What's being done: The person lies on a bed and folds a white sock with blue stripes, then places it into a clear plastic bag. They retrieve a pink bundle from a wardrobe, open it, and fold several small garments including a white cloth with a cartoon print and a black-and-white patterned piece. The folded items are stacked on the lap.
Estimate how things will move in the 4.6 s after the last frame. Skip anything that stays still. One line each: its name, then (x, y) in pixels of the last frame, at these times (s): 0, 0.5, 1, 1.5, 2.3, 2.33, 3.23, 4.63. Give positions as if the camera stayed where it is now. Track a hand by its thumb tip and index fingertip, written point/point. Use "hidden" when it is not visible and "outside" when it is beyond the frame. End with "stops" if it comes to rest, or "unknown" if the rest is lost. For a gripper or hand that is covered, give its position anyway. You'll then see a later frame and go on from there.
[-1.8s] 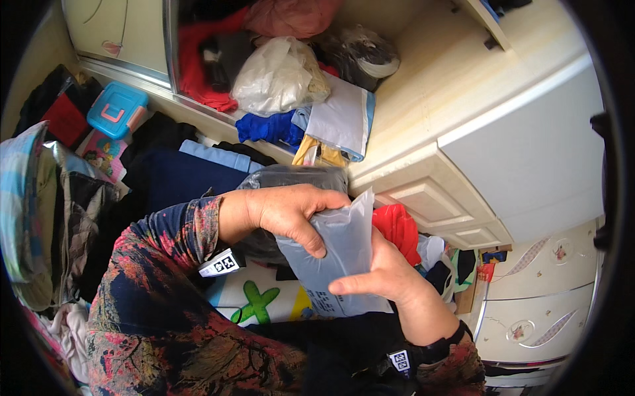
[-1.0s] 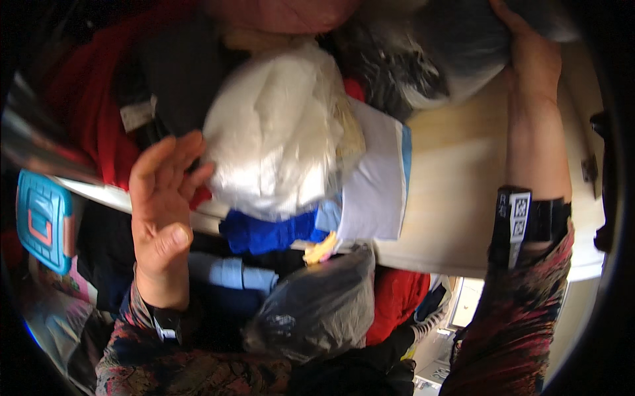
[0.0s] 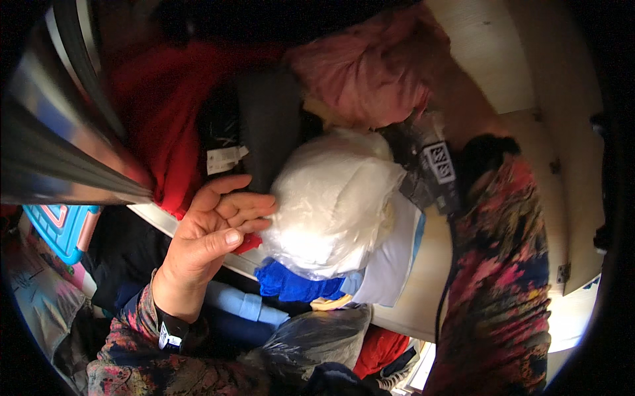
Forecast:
pink cloth bundle: (362, 69) (430, 176) (392, 327) (357, 340) (337, 336) (332, 337) outside outside
stuffed white plastic bag: (332, 203) (332, 203) (274, 338) (247, 332) (236, 340) (233, 342) (324, 393) (324, 393)
long black garment: hidden (372, 104) (332, 220) (302, 232) (309, 244) (306, 244) (361, 315) (361, 315)
left hand: (237, 233)/(246, 175) (237, 225)/(245, 160) (212, 235)/(246, 162) (231, 243)/(248, 174) (222, 213)/(239, 167) (220, 207)/(230, 160) (322, 284)/(342, 241) outside
right hand: (388, 49)/(408, 30) (459, 215)/(464, 200) (433, 382)/(441, 386) (393, 362)/(403, 327) (381, 383)/(404, 353) (378, 388)/(402, 358) outside outside

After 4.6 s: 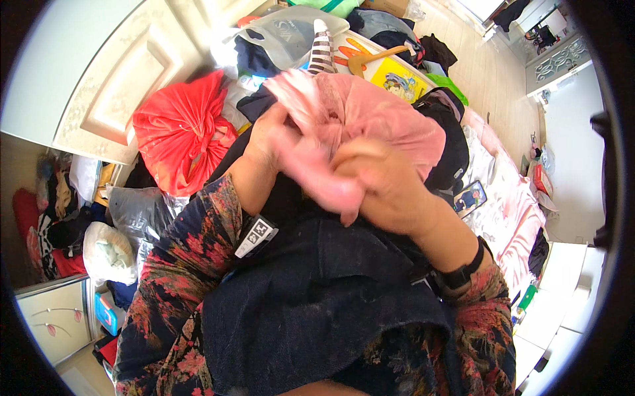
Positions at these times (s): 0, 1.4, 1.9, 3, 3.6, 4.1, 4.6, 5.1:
pink cloth bundle: (362, 129) (366, 156) (370, 163) (372, 159) (359, 152) (366, 148) (357, 186) (351, 175)
left hand: (298, 99)/(318, 101) (223, 242)/(235, 233) (308, 165)/(321, 155) (362, 128)/(368, 121) (330, 95)/(338, 91) (318, 101)/(313, 81) (226, 80)/(218, 89) (308, 129)/(307, 123)
right hand: (345, 195)/(334, 184) (419, 116)/(420, 101) (390, 173)/(384, 169) (403, 130)/(403, 128) (353, 158)/(344, 125) (432, 128)/(424, 106) (478, 254)/(486, 249) (396, 140)/(398, 135)

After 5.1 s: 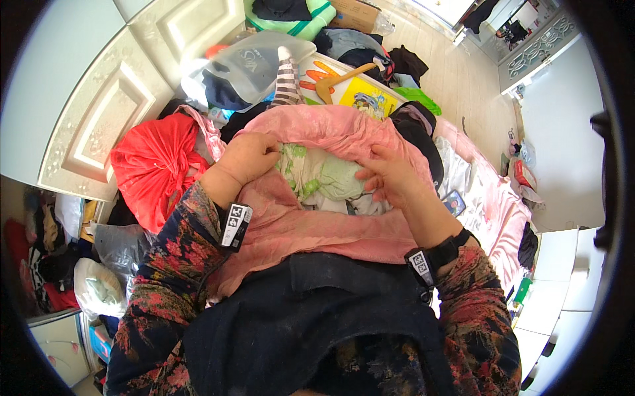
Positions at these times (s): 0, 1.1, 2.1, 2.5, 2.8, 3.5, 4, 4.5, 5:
pink cloth bundle: (322, 198) (323, 202) (347, 215) (334, 201) (326, 197) (327, 207) (334, 213) (325, 208) (313, 225)
white cartoon-print cloth: hidden (379, 157) (379, 157) (379, 157) (379, 157) (379, 157) (379, 157) (373, 157) (375, 184)
left hand: (276, 156)/(275, 150) (268, 136)/(270, 108) (267, 183)/(282, 163) (302, 237)/(314, 217) (312, 225)/(317, 211) (275, 183)/(282, 162) (294, 239)/(298, 232) (300, 230)/(307, 216) (303, 218)/(312, 203)
right hand: (364, 160)/(366, 153) (426, 70)/(426, 69) (445, 254)/(441, 249) (392, 178)/(390, 160) (324, 179)/(322, 140) (375, 221)/(383, 190) (411, 248)/(410, 243) (365, 164)/(373, 138) (373, 201)/(385, 165)

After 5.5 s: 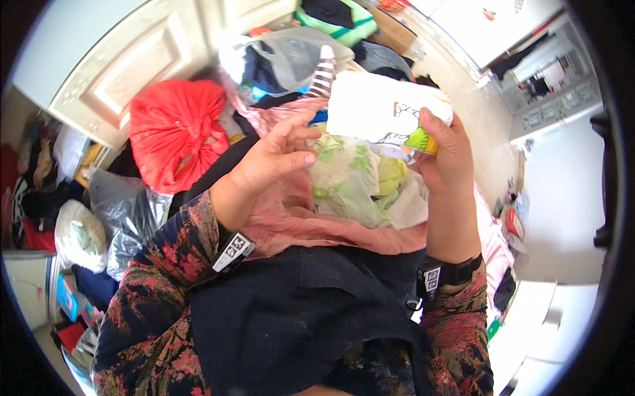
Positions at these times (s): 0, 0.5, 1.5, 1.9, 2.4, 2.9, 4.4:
white cartoon-print cloth: (387, 114) (299, 129) (294, 135) (333, 112) (340, 98) (326, 102) (424, 169)
left hand: (314, 163)/(319, 118) (293, 141)/(284, 89) (279, 125)/(293, 92) (299, 166)/(315, 145) (278, 120)/(284, 104) (274, 117)/(280, 100) (314, 201)/(337, 176)
right hand: (421, 114)/(422, 96) (350, 110)/(343, 98) (353, 102)/(334, 98) (407, 74)/(383, 67) (428, 89)/(407, 82) (393, 101)/(400, 88) (408, 164)/(404, 160)

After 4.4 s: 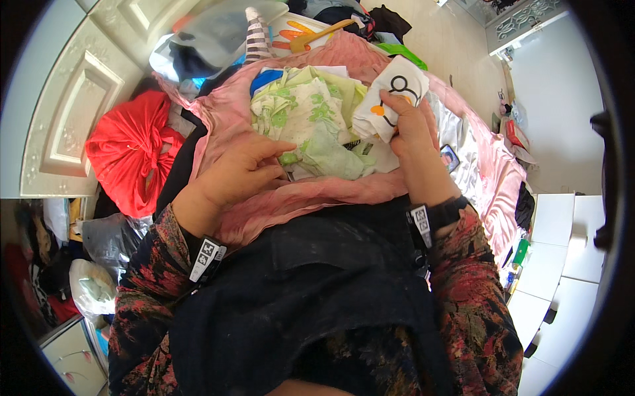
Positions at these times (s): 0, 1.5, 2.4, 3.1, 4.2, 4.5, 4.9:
pink cloth bundle: (313, 183) (313, 183) (313, 183) (313, 183) (251, 160) stops
white cartoon-print cloth: (390, 99) (376, 130) stops
green leaf-print cloth: (293, 114) (238, 146) (306, 151) (307, 171) (315, 162) (319, 160) (329, 159)
plain off-white garment: hidden (288, 137) hidden (312, 131) (298, 124) stops
left hand: (278, 172)/(294, 138) (234, 140)/(240, 99) (219, 110)/(211, 94) (241, 134)/(237, 101) (156, 135)/(151, 145) (174, 145)/(164, 152) (170, 141)/(165, 144)
right hand: (374, 98)/(370, 96) (284, 157)/(296, 104) (302, 113)/(314, 85) (319, 155)/(317, 142) (327, 149)/(334, 108) (324, 150)/(330, 112) (335, 153)/(340, 149)

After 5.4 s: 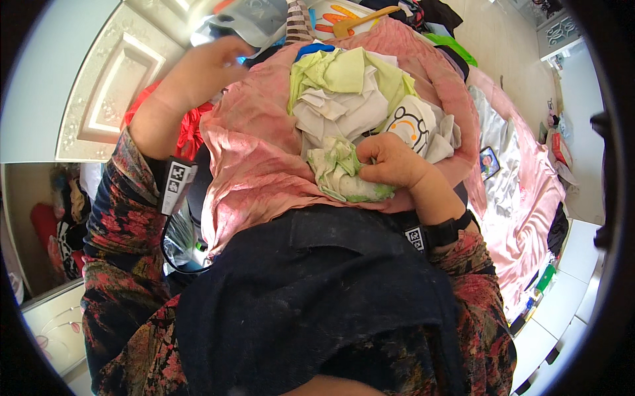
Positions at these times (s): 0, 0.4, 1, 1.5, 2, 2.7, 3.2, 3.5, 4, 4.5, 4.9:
green leaf-print cloth: (342, 170) (346, 155) (328, 156) stops
lime green garment: (342, 75) (342, 75) (359, 66) (349, 75) (329, 65) (286, 74) stops
plain off-white garment: (339, 112) (347, 108) (337, 107) (339, 124) (338, 128) (334, 150) (334, 140) (340, 152) (299, 154) stops
black-and-white patterned cloth: hidden hidden hidden (351, 112) (351, 112) (333, 116) (390, 65) (421, 63) (347, 76) (345, 61) (345, 60)
left hand: (241, 72)/(246, 57) (331, 132)/(343, 121) (318, 97)/(327, 65) (322, 116)/(328, 108) (318, 118)/(321, 113) (312, 172)/(318, 162) (316, 158)/(325, 148) (330, 181)/(331, 167) (333, 130)/(349, 106) (283, 83)/(289, 65) (278, 68)/(277, 61)
right hand: (365, 174)/(369, 168) (365, 112)/(372, 100) (345, 111)/(346, 93) (387, 79)/(400, 60) (389, 65)/(389, 48) (352, 103)/(355, 96) (432, 29)/(426, 23) (472, 26)/(466, 11) (350, 59)/(347, 31) (437, 14)/outside (494, 36)/(500, 36)

